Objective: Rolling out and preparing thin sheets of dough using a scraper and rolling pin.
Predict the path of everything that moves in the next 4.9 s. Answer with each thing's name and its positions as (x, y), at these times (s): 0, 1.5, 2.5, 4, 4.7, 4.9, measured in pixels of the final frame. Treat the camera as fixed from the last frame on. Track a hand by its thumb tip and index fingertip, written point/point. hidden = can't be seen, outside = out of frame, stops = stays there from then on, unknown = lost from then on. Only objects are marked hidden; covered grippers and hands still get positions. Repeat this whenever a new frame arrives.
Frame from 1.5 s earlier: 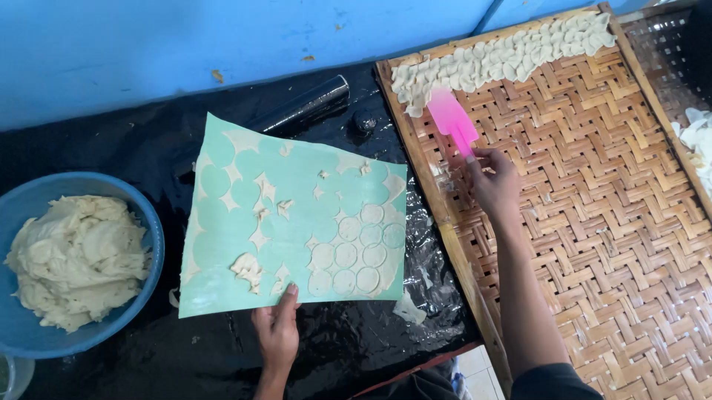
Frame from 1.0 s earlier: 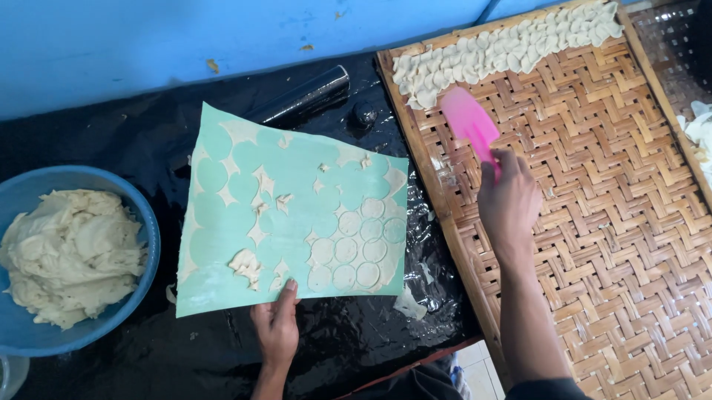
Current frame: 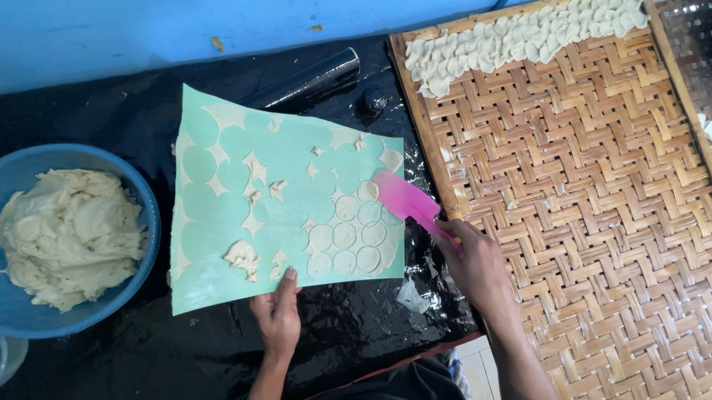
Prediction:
mint green plastic sheet: (285, 204) (291, 203) (258, 208) (264, 209) (270, 208) (271, 208)
pink spatula: (411, 202) (494, 104) (394, 209) (371, 207) (379, 209) (414, 182)
small dough round: (346, 208) (346, 208) (346, 208) (346, 208) (339, 204) (374, 167)
right hand: (437, 237)/(442, 227) (506, 145)/(514, 137) (428, 245)/(431, 229) (403, 235)/(407, 225) (420, 245)/(413, 236) (445, 228)/(438, 216)

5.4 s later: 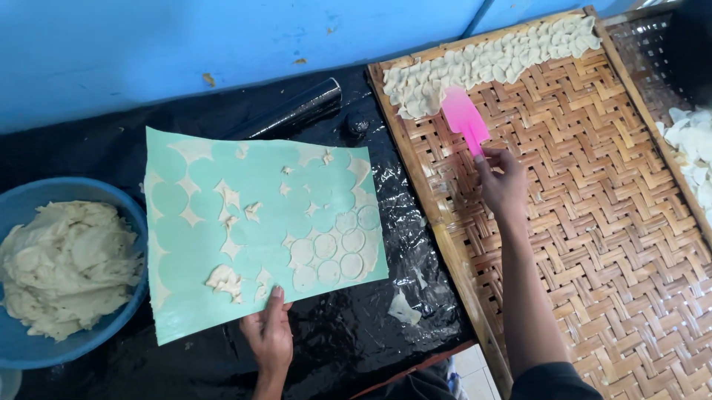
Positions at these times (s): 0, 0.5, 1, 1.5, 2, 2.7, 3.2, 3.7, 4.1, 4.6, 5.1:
mint green plastic sheet: (264, 224) (263, 225) (241, 230) (242, 229) (243, 229) (245, 230) (244, 227) (245, 227) (248, 227) stops
pink spatula: (466, 120) (474, 118) (390, 214) (401, 216) (391, 209) (395, 197) (391, 230) (387, 229) (380, 238) (443, 170) (475, 114)
small dough round: (353, 240) (353, 240) (353, 240) (353, 240) (353, 240) (353, 240) (353, 240) (353, 240) (329, 237) (403, 155) (456, 92)
right hand: (479, 157)/(483, 152) (487, 153)/(493, 147) (425, 246)/(425, 230) (430, 254)/(433, 243) (423, 242)/(424, 228) (428, 227)/(429, 213) (426, 257)/(429, 244) (421, 252)/(422, 242) (422, 263)/(420, 253) (466, 216)/(462, 208) (488, 148)/(491, 147)

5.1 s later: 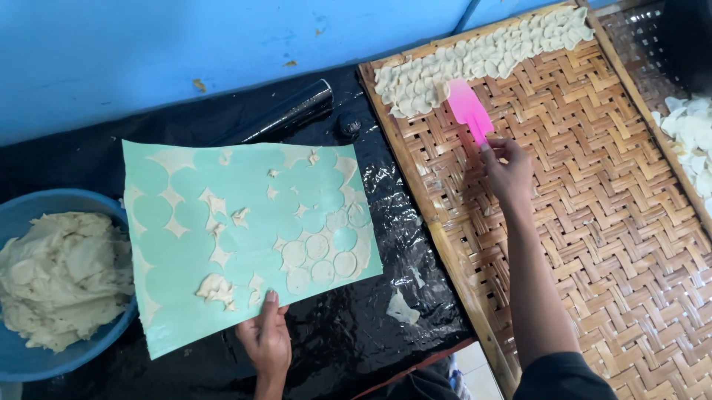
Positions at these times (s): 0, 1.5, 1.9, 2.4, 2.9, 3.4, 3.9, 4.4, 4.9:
mint green plastic sheet: (250, 231) (263, 197) (227, 172) stops
pink spatula: (471, 111) (424, 183) (376, 211) (365, 213) (363, 211) (361, 216) (395, 194) (479, 113) (486, 110)
small dough round: (345, 263) (345, 263) (345, 263) (345, 263) (345, 263) (312, 211) (351, 181) (459, 91) hidden
left hand: (270, 296)/(265, 282) (280, 276)/(281, 255) (258, 246)/(254, 226) (259, 247)/(253, 225) (260, 246)/(254, 225) (259, 246)/(253, 224) stops
right hand: (485, 145)/(488, 144) (449, 234)/(452, 218) (408, 257)/(408, 238) (399, 258)/(396, 240) (397, 251)/(394, 236) (394, 250)/(394, 238) (420, 238)/(414, 231) (490, 151)/(493, 148) (494, 143)/(501, 138)

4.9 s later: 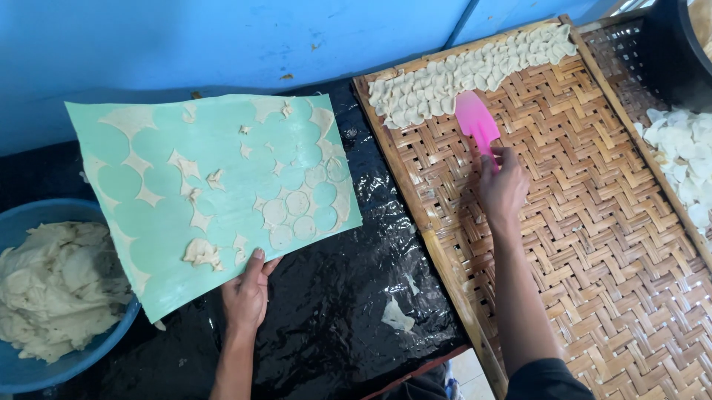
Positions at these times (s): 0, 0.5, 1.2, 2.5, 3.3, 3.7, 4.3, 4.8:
mint green plastic sheet: (224, 187) (244, 167) (255, 158) (257, 160) (261, 159) stops
pink spatula: (478, 124) (449, 153) (363, 217) (364, 221) (484, 118) (491, 119) (357, 210) (367, 203)
small dough round: (304, 228) (304, 228) (304, 228) (322, 218) (468, 96) hidden hidden hidden
left hand: (260, 253)/(253, 230) (270, 240)/(266, 219) (272, 229)/(270, 208) stops
right hand: (487, 155)/(494, 151) (463, 200)/(469, 186) (393, 254)/(395, 238) (401, 257)/(396, 244) (493, 153)/(499, 148) (499, 150)/(506, 144) (391, 245)/(392, 232) (393, 241)/(396, 229)

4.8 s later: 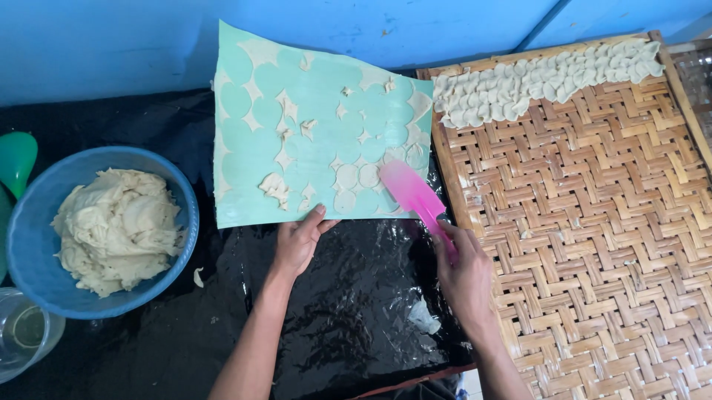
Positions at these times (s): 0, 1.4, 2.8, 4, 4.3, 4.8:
mint green plastic sheet: (319, 136) (322, 137) (318, 143) (374, 140) (372, 136) (371, 133)
pink spatula: (415, 196) (405, 194) (559, 127) (446, 186) (427, 195) (422, 202)
small dough round: (369, 176) (370, 177) (546, 100) hidden hidden hidden
left hand: (321, 208)/(322, 188) (321, 210)/(323, 190) (322, 209)/(319, 184) (362, 206)/(360, 184) (358, 202)/(355, 180) (359, 202)/(361, 183)
right hand: (436, 237)/(441, 225) (432, 234)/(433, 222) (559, 162)/(563, 160) (477, 223)/(476, 208) (457, 234)/(457, 218) (451, 243)/(453, 228)

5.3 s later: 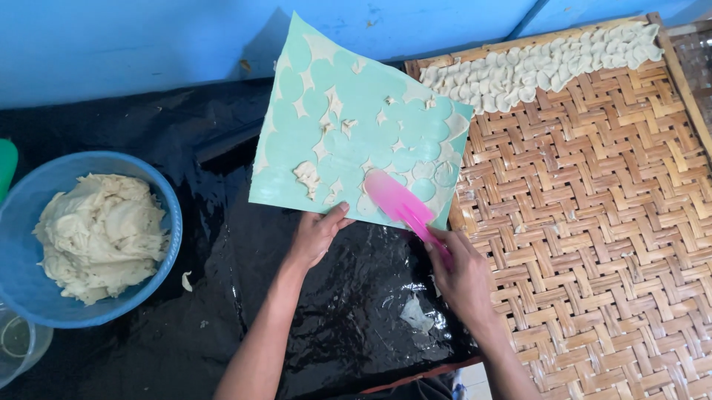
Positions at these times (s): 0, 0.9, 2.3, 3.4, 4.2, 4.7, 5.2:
mint green plastic sheet: (357, 133) (358, 136) (360, 139) (361, 146) (342, 196) (318, 252) (315, 199)
pink spatula: (400, 202) (454, 178) (415, 201) (575, 123) (521, 169) (461, 190) (433, 202)
small dough round: (372, 179) (372, 179) (377, 195) hidden hidden hidden hidden
left hand: (344, 206)/(346, 185) (346, 206)/(348, 188) (346, 210)/(349, 192) (348, 213)/(347, 188) (293, 239)/(305, 227) (253, 244)/(268, 233) (258, 200)/(260, 190)
right hand: (430, 245)/(432, 230) (479, 223)/(480, 206) (451, 238)/(447, 229) (578, 157)/(585, 154) (531, 218)/(537, 205) (479, 238)/(483, 223) (457, 252)/(460, 234)

